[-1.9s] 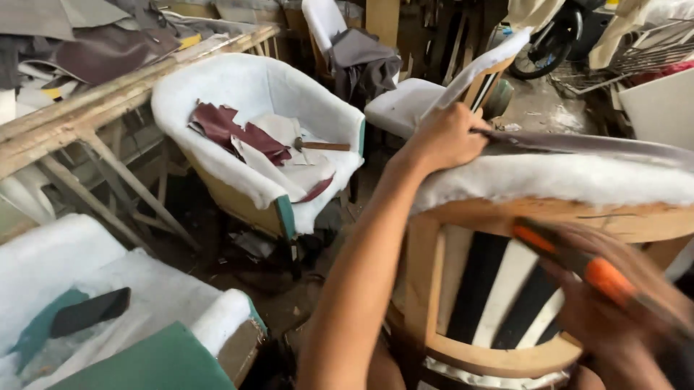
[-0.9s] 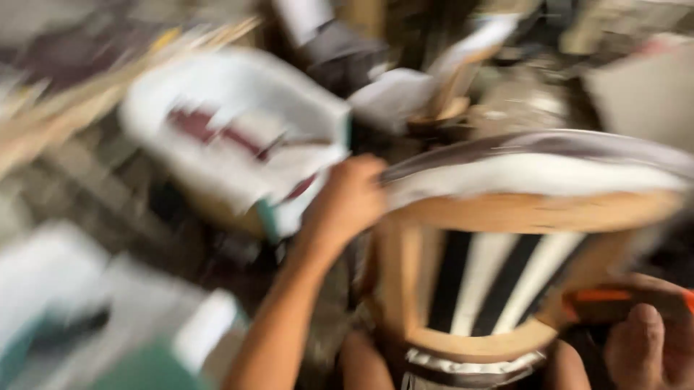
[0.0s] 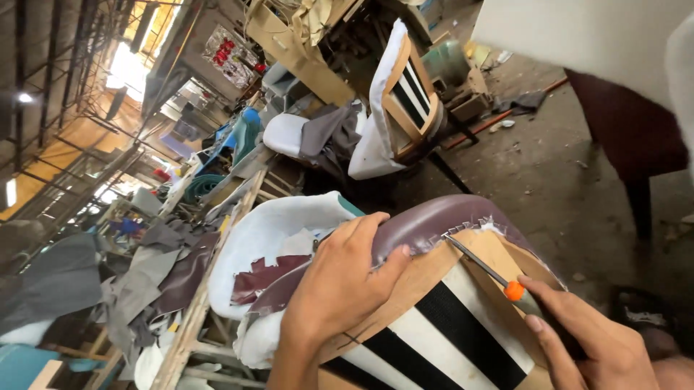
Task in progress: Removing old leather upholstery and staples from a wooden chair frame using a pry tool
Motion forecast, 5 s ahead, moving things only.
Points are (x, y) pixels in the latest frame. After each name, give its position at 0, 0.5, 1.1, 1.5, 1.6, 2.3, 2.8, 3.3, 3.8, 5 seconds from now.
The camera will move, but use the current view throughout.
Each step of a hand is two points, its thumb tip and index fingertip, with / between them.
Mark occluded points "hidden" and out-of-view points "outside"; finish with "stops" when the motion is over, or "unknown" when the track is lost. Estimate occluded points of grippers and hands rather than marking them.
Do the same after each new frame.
orange-handled screwdriver: (516, 291) (473, 290) (451, 282) (586, 298) (610, 305) (499, 305) (512, 288) (515, 336) (557, 319) (492, 291)
maroon leather chair cover: (412, 225) (396, 204) (394, 210) (391, 213) (383, 213) (277, 254) (279, 257) (276, 250) (275, 261) (407, 212)
left hand: (405, 247)/(388, 222) (384, 224)/(366, 234) (383, 229)/(362, 239) (383, 232)/(359, 246) (384, 237)/(358, 243) (376, 176)/(342, 231) (374, 176)/(336, 225) (374, 176)/(332, 221) (378, 179)/(335, 236) (434, 258)/(372, 235)
right hand: (534, 322)/(526, 285) (481, 312)/(474, 278) (455, 297)/(450, 272) (587, 315)/(547, 319) (595, 296)/(551, 300) (477, 300)/(483, 262) (478, 282)/(483, 254) (454, 281)/(457, 266) (463, 262)/(470, 254) (498, 314)/(496, 284)

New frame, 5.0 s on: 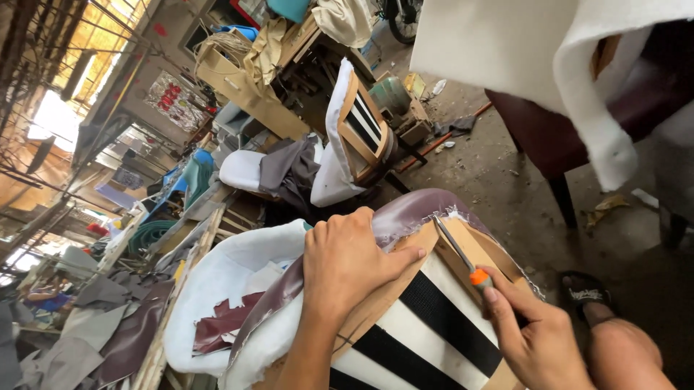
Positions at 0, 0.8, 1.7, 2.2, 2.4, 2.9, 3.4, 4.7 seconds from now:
orange-handled screwdriver: (480, 278) (460, 286) (458, 282) (457, 285) (456, 282) (445, 284) (446, 282) (450, 287)
left hand: (423, 253)/(365, 244) (421, 235)/(369, 252) (408, 229)/(366, 246) (407, 229)/(366, 247) (404, 226)/(368, 245) stops
right hand: (490, 298)/(483, 271) (463, 302)/(468, 275) (459, 299)/(469, 276) (459, 300)/(465, 274) (462, 296)/(460, 273) (456, 291)/(439, 278) (460, 272)/(430, 300) (458, 289)/(443, 300)

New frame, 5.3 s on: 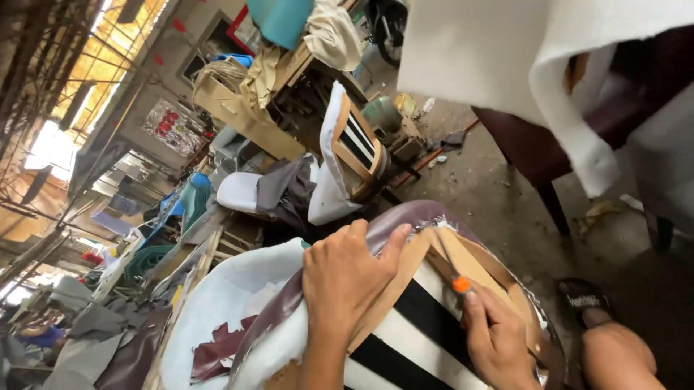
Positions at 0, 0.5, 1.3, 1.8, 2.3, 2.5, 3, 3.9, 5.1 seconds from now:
orange-handled screwdriver: (462, 285) (462, 275) (443, 270) (472, 292) (491, 270) (459, 288) (472, 285) (467, 281) (475, 297)
left hand: (399, 226)/(364, 253) (398, 237)/(363, 257) (397, 235)/(362, 243) (410, 233)/(362, 251) (408, 237)/(366, 251) (410, 235)/(368, 250) (416, 235)/(369, 254) (412, 236)/(367, 251) (391, 220)/(362, 254)
right hand: (471, 294)/(455, 278) (466, 286)/(473, 266) (445, 277)/(426, 289) (480, 302)/(461, 284) (498, 285)/(488, 267) (471, 293)/(460, 290) (477, 298)/(464, 293) (466, 300)/(469, 276) (480, 304)/(472, 335)

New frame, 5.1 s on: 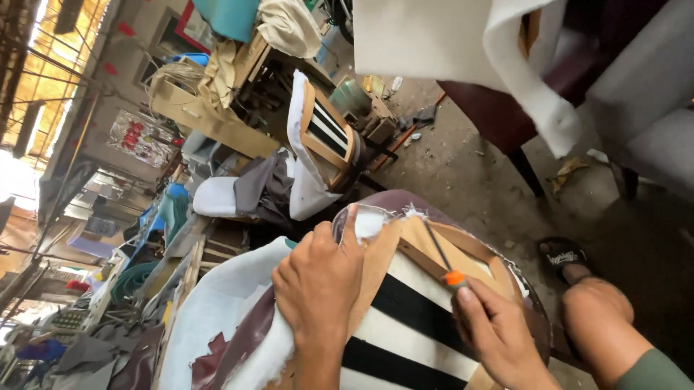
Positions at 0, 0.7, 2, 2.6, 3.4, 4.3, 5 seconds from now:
orange-handled screwdriver: (454, 280) (434, 273) (460, 266) (444, 284) (466, 258) (439, 269) (432, 277)
right hand: (460, 286)/(457, 319) (443, 275)/(411, 294) (471, 289)/(465, 251) (441, 299)/(444, 268) (474, 281)/(473, 247) (440, 289)/(441, 255) (439, 295)/(436, 264)

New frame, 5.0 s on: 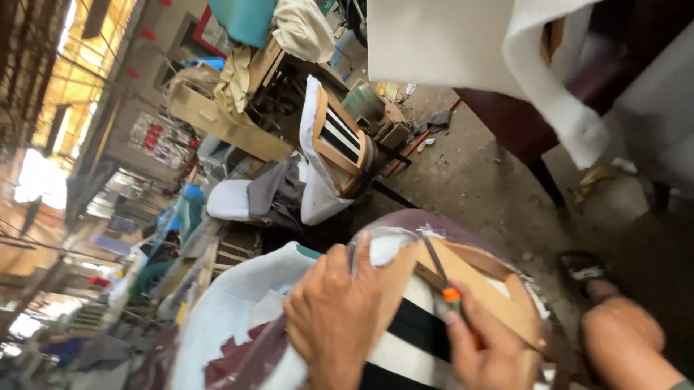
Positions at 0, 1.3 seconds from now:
orange-handled screwdriver: (452, 296) (461, 282)
right hand: (460, 315)/(456, 281) (472, 306)/(465, 281)

